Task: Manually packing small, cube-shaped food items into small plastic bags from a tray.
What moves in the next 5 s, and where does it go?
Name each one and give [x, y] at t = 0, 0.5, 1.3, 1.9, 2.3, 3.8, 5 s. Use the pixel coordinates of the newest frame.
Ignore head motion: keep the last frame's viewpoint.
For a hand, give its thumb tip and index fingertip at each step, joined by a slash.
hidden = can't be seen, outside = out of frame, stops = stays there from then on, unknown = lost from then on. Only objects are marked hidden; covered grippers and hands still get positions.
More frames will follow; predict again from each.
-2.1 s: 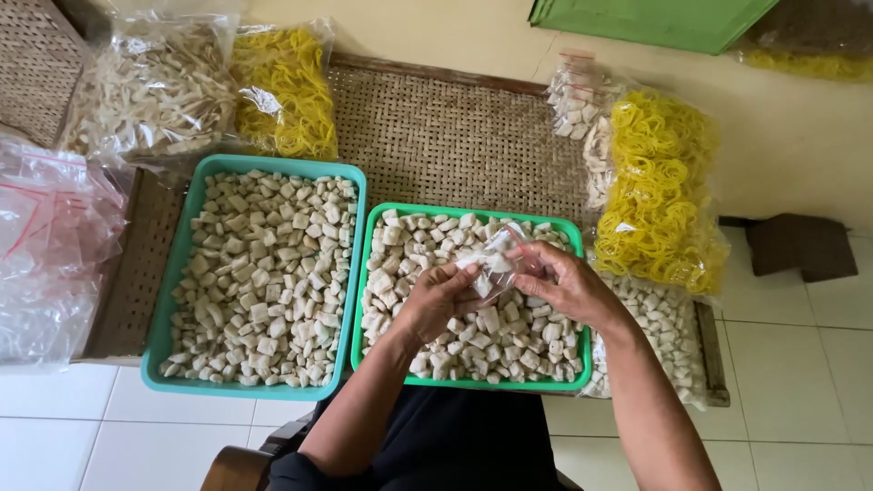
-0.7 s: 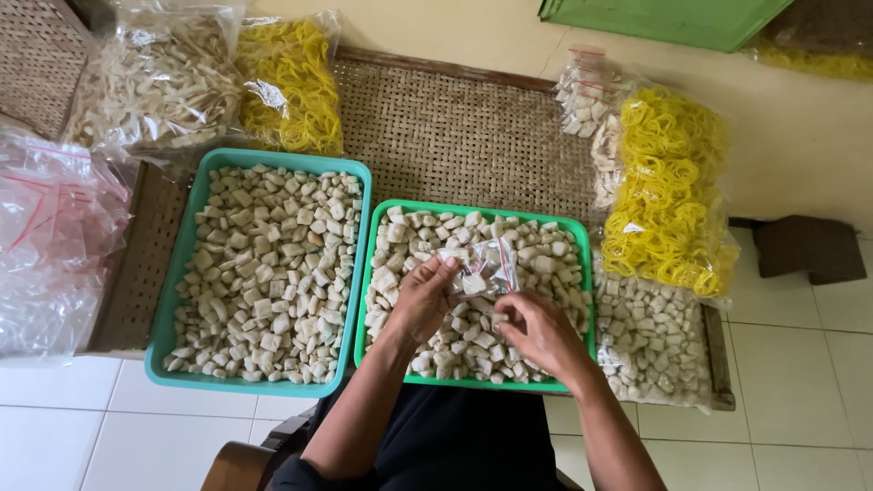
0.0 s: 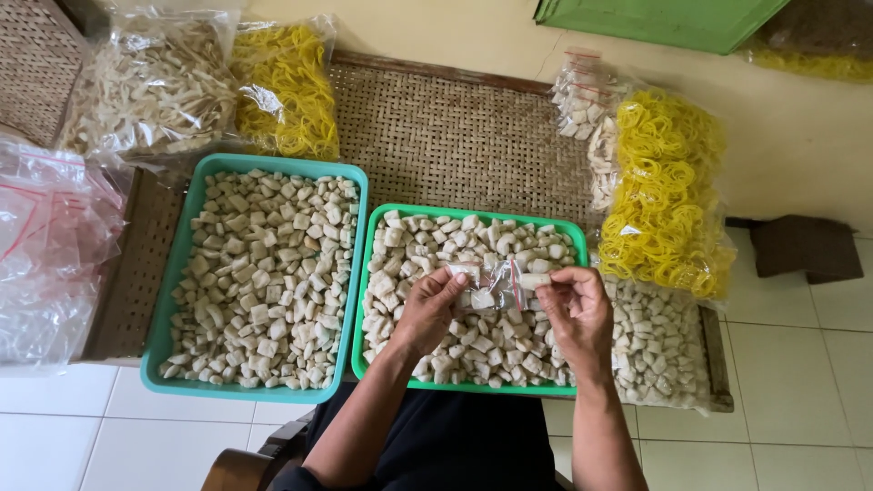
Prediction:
small clear zip bag: [487, 285] [491, 286] [495, 292] [499, 300] [499, 304] [497, 302] [507, 308]
whitish food cube: [533, 281] [508, 287] [504, 281] [502, 289] hidden hidden hidden
whitish food cube: hidden hidden hidden hidden hidden [542, 291] [520, 305]
left hand: [469, 271]/[476, 275] [469, 276]/[475, 281] [480, 283]/[487, 272] [492, 298]/[495, 282] [500, 305]/[496, 290] [501, 300]/[499, 283] [508, 313]/[507, 296]
right hand: [541, 292]/[555, 282] [525, 291]/[529, 288] [532, 304]/[526, 283] [533, 307]/[523, 290] [527, 309]/[515, 295] [552, 299]/[557, 291] [531, 301]/[516, 290]

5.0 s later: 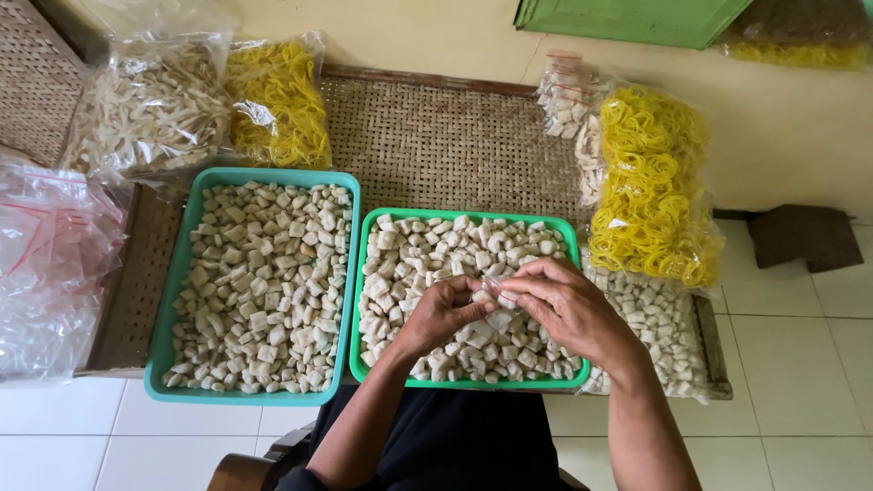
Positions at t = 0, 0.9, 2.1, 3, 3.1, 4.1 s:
small clear zip bag: [495, 304] [495, 308] [470, 276] [467, 280] [465, 282] [489, 307]
left hand: [497, 310]/[496, 294] [502, 309]/[499, 293] [463, 274]/[461, 264] [464, 279]/[461, 268] [460, 280]/[457, 269] [488, 310]/[488, 292]
right hand: [516, 296]/[502, 286] [519, 301]/[509, 296] [539, 307]/[532, 294] [483, 331]/[473, 320] [480, 328]/[480, 322] [514, 297]/[514, 288]

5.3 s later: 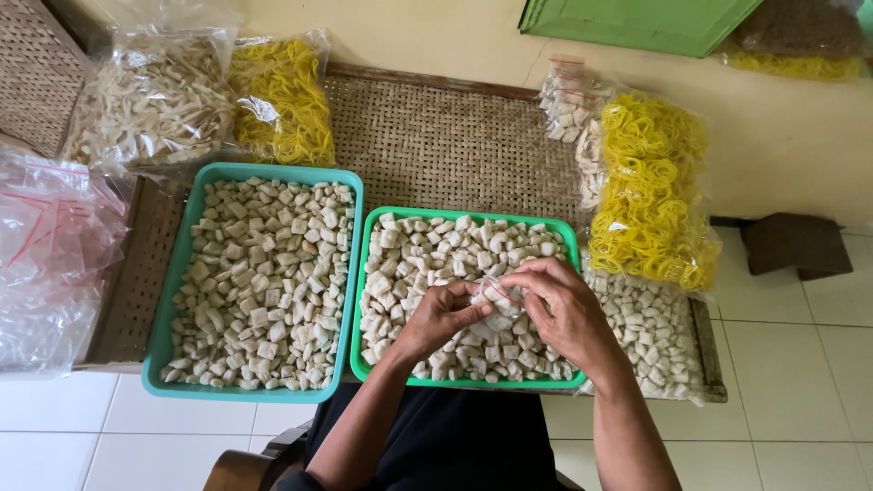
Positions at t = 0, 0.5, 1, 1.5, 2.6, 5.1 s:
small clear zip bag: [496, 304] [492, 316] [492, 317] [489, 303] [570, 121] [555, 127]
left hand: [496, 312]/[498, 295] [498, 305]/[499, 294] [498, 291]/[499, 287] [496, 281]/[495, 285] [445, 253]/[450, 250] outside
right hand: [529, 292]/[507, 286] [505, 301]/[506, 297] [502, 305]/[502, 302] [504, 289]/[500, 275] [582, 119]/[581, 123] unknown

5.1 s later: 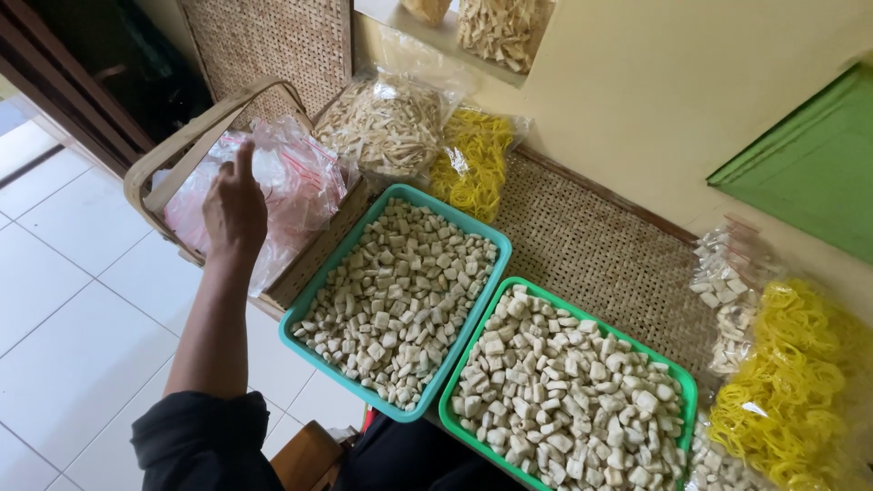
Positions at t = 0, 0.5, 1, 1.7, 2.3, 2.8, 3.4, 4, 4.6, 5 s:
small clear zip bag: hidden hidden [403, 232] [577, 459] [592, 466] [568, 466] [552, 408] [535, 347] [515, 315] [515, 316]
left hand: [250, 187]/[251, 157] [255, 187]/[255, 182] [388, 246]/[393, 192] [550, 433]/[575, 407] [580, 460]/[575, 465] [552, 458]/[552, 463] outside [511, 357]/[521, 349] [484, 324]/[492, 326] [491, 326]/[499, 327]

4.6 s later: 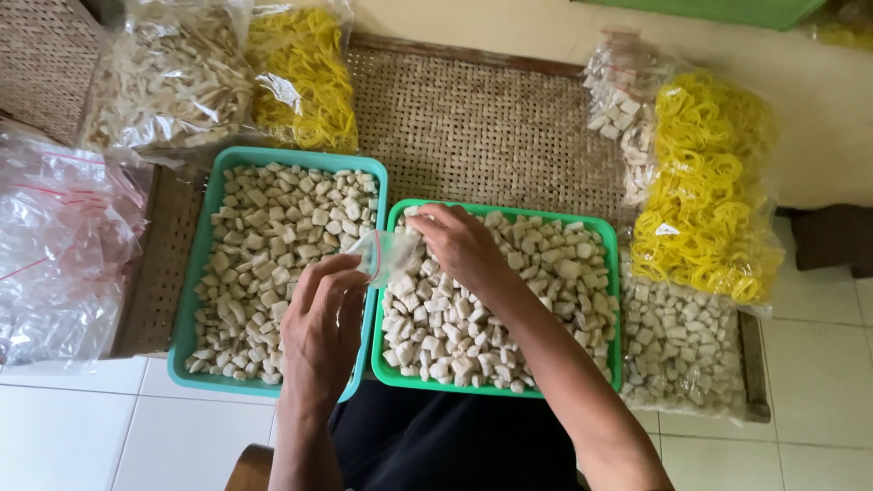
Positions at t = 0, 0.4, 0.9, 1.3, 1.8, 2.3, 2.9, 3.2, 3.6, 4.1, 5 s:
small clear zip bag: [387, 255] [393, 254] [459, 278] [482, 312] [506, 303] [510, 305] [507, 320] [501, 331] [493, 342] [463, 302] [438, 278]
left hand: [357, 282]/[365, 280] [371, 276]/[378, 274] [449, 300]/[454, 302] [475, 310]/[477, 314] [461, 295]/[463, 263] [487, 313]/[496, 311] [493, 322]/[501, 327] [490, 330]/[497, 325] [495, 340]/[496, 323] [453, 313]/[451, 290] [420, 294]/[417, 269]
right hand: [427, 234]/[414, 225] [436, 253]/[432, 242] [475, 281]/[465, 265] [494, 312]/[492, 303] [527, 306]/[518, 298] [518, 322]/[508, 310] [515, 335]/[503, 328] [515, 346]/[495, 337] [504, 360]/[487, 343] [557, 316]/[543, 297] [561, 300]/[556, 279]

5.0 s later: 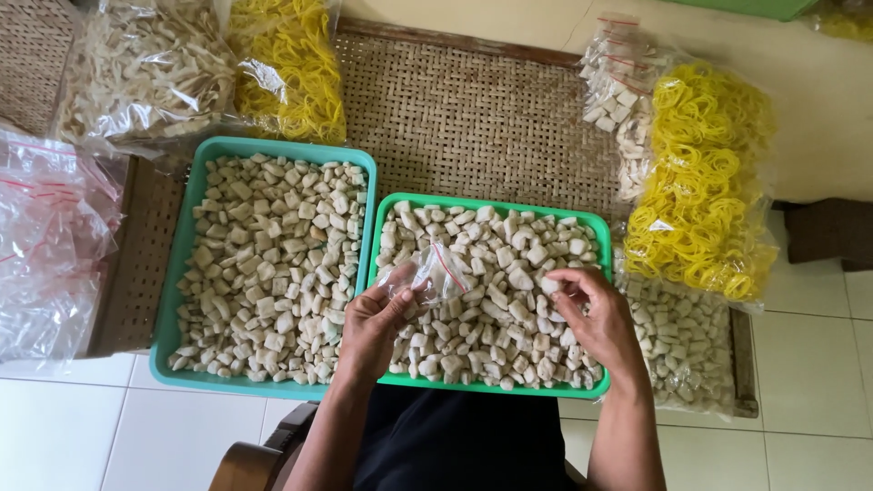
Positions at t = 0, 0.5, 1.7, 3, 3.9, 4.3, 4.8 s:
small clear zip bag: [431, 276] [431, 282] [487, 333] [500, 356] [500, 357] [503, 359] [505, 364]
whitish food cube: hidden hidden [527, 326] [505, 348] [486, 345] stops
left hand: [412, 291]/[409, 265] [414, 297]/[411, 270] [473, 341]/[477, 307] [491, 373]/[499, 339] [491, 368]/[495, 339] [495, 373]/[500, 342] [499, 367]/[491, 368]
right hand: [556, 298]/[551, 276] [551, 262]/[548, 239] [536, 340]/[535, 307] [505, 365]/[505, 330] [497, 358]/[496, 339] stops

